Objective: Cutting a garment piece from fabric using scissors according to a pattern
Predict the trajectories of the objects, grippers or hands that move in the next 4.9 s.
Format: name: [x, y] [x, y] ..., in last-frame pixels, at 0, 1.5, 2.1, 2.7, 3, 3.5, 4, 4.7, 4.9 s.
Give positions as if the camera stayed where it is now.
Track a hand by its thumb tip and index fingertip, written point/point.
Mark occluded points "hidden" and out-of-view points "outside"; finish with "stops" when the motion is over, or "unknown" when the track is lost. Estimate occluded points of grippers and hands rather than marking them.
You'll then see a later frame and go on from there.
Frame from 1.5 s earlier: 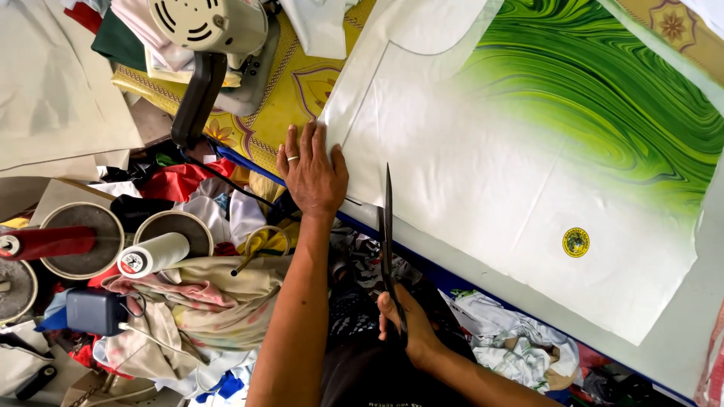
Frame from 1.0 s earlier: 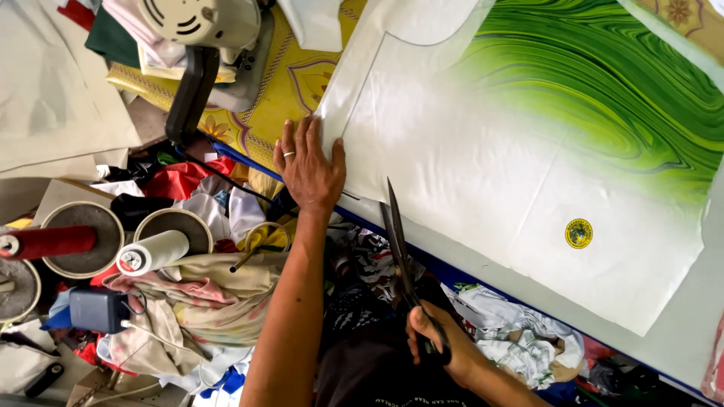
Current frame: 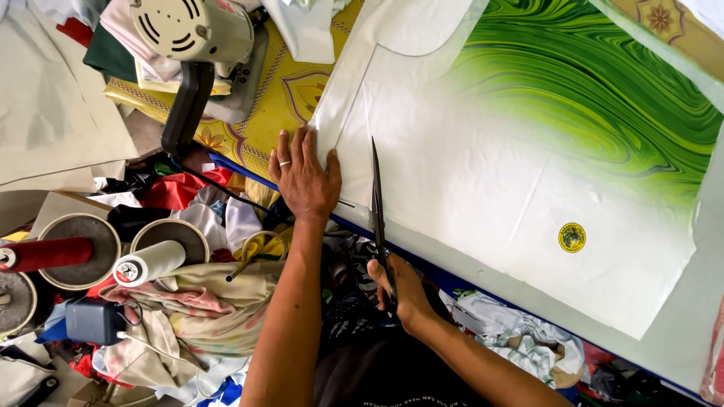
black tailor's scissors: [380, 228] [377, 150] [378, 124] [398, 138] [532, 201] [721, 323] outside stops
green and white printed fabric panel: [537, 138] [537, 138] [537, 138] [537, 138] [537, 138] [537, 138] [537, 138] [534, 148] [522, 155]
white fabric offcut: hidden [339, 133] [335, 130] [338, 133] [335, 124] [372, 153] [607, 362] hidden hidden
left hand: [331, 153]/[312, 131] [333, 155]/[313, 134] [332, 156]/[313, 135] [326, 153]/[315, 137] [317, 152]/[313, 144] [380, 170]/[374, 153] [611, 368]/[618, 353] [426, 237]/[434, 231] [414, 237]/[418, 228]
right hand: [368, 260]/[385, 279] [361, 163]/[375, 191] [360, 139]/[380, 164] [385, 146]/[396, 171] [505, 239]/[514, 243] [673, 341]/[676, 357] [596, 366]/[589, 369] [638, 336]/[636, 318] [631, 328]/[627, 322]

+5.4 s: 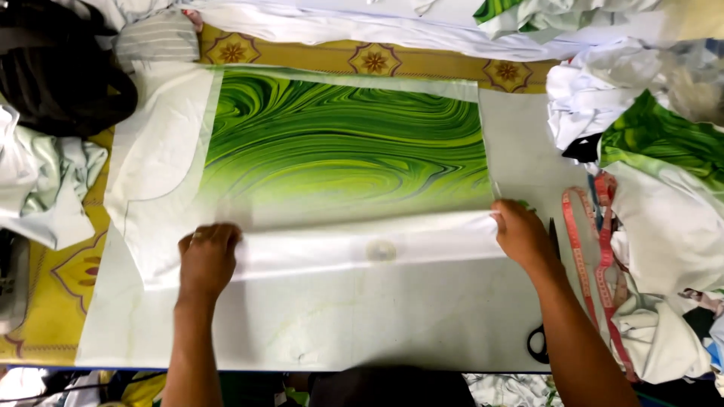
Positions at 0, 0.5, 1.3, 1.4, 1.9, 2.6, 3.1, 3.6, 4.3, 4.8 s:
black tailor's scissors: [545, 317] [545, 317] [545, 317] [545, 317] [562, 288] [579, 228] [549, 201] [542, 199] [540, 198] [525, 193]
green and white printed fabric panel: [322, 192] [320, 194] [294, 246] [293, 240] [313, 226] stops
left hand: [236, 239]/[236, 237] [236, 276]/[237, 267] [190, 316]/[194, 304] [233, 293]/[236, 280] [501, 236]/[497, 210] [467, 244]/[454, 216] stops
right hand: [496, 217]/[492, 211] [486, 262]/[472, 250] [435, 375]/[438, 366] [463, 360]/[464, 361] [539, 340]/[549, 326] [606, 256]/[612, 263] [584, 244]/[591, 225] [576, 244]/[590, 224] [571, 242]/[592, 219] [550, 235]/[569, 221]

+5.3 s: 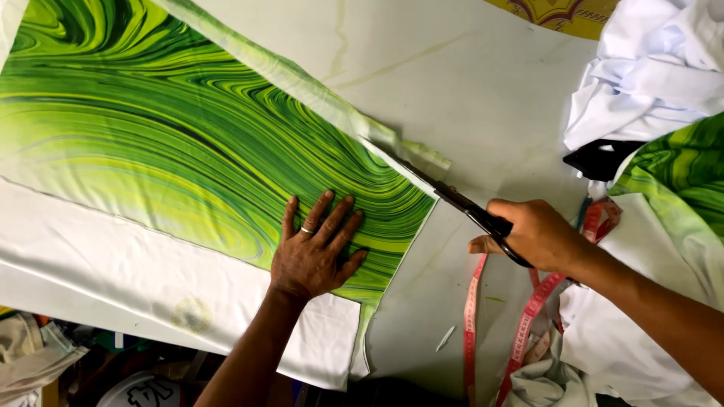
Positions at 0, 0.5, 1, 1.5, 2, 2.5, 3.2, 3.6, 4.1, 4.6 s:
black tailor's scissors: [450, 197] [427, 181] [404, 173] [402, 168] [377, 153] [343, 130] [301, 99] [282, 85] [261, 69] [230, 50]
pink measuring tape: [532, 308] [157, 116] stops
left hand: [367, 249]/[365, 212] [366, 250]/[364, 213] [363, 255]/[357, 216] [216, 114]/[186, 74] [143, 41]/[101, 6] stops
right hand: [469, 247]/[500, 235] [439, 234]/[477, 214] [419, 228]/[461, 207] [421, 224]/[454, 215] [395, 215]/[436, 196] [363, 193]/[403, 175] [319, 164]/[365, 139] [303, 149]/[350, 130] [284, 132]/[328, 115] [254, 114]/[301, 99]

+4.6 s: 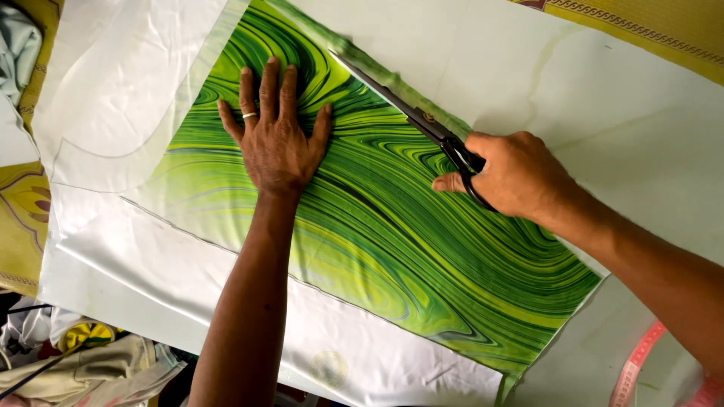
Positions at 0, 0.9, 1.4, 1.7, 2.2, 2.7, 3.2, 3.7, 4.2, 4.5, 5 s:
black tailor's scissors: [423, 122] [374, 83] [349, 64] [350, 58] [343, 47] [326, 50] [291, 33] [343, 53] [707, 110] outside outside
thin green fabric strip: [436, 112] [436, 112] [436, 112] [436, 112] [436, 112] [436, 112] [436, 112] [436, 112] [655, 73] [691, 87] [691, 87]
left hand: [329, 105]/[291, 66] [328, 105]/[285, 64] [329, 105]/[284, 64] [329, 104]/[284, 64] [329, 105]/[285, 63] [329, 104]/[284, 63] [298, 103]/[272, 66] [298, 98]/[272, 67] [302, 102]/[272, 68] [308, 103]/[279, 68] [290, 86]/[275, 62]
right hand: [433, 185]/[485, 173] [376, 149]/[432, 129] [347, 132]/[405, 106] [351, 131]/[406, 103] [348, 119]/[398, 88] [315, 125]/[375, 75] [278, 100]/[334, 59] [333, 113]/[378, 111] [669, 207]/[702, 185] [537, 237]/[537, 203] [579, 248]/[614, 231]

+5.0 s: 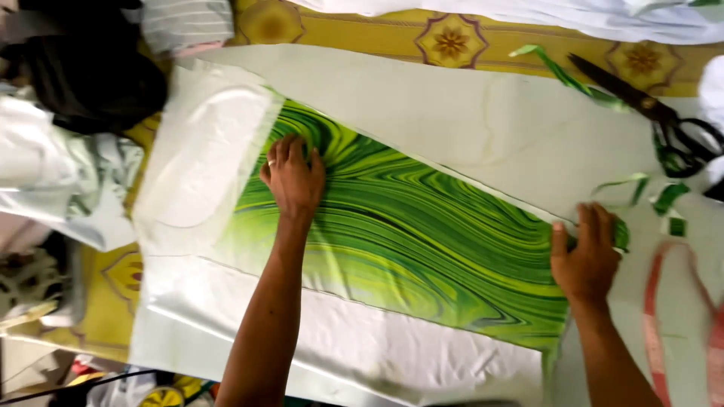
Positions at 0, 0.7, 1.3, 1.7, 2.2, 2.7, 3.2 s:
green and white printed fabric panel: [356, 249] [366, 262] [363, 258] [364, 255] [355, 258] stops
left hand: [315, 153]/[303, 140] [250, 111]/[255, 104] [250, 104]/[249, 86] [287, 252]/[286, 237] [273, 332]/[263, 318] stops
right hand: [559, 224]/[580, 205] [560, 229]/[582, 210] [558, 227]/[580, 208] [557, 227]/[580, 210] [571, 237]/[601, 211] outside outside

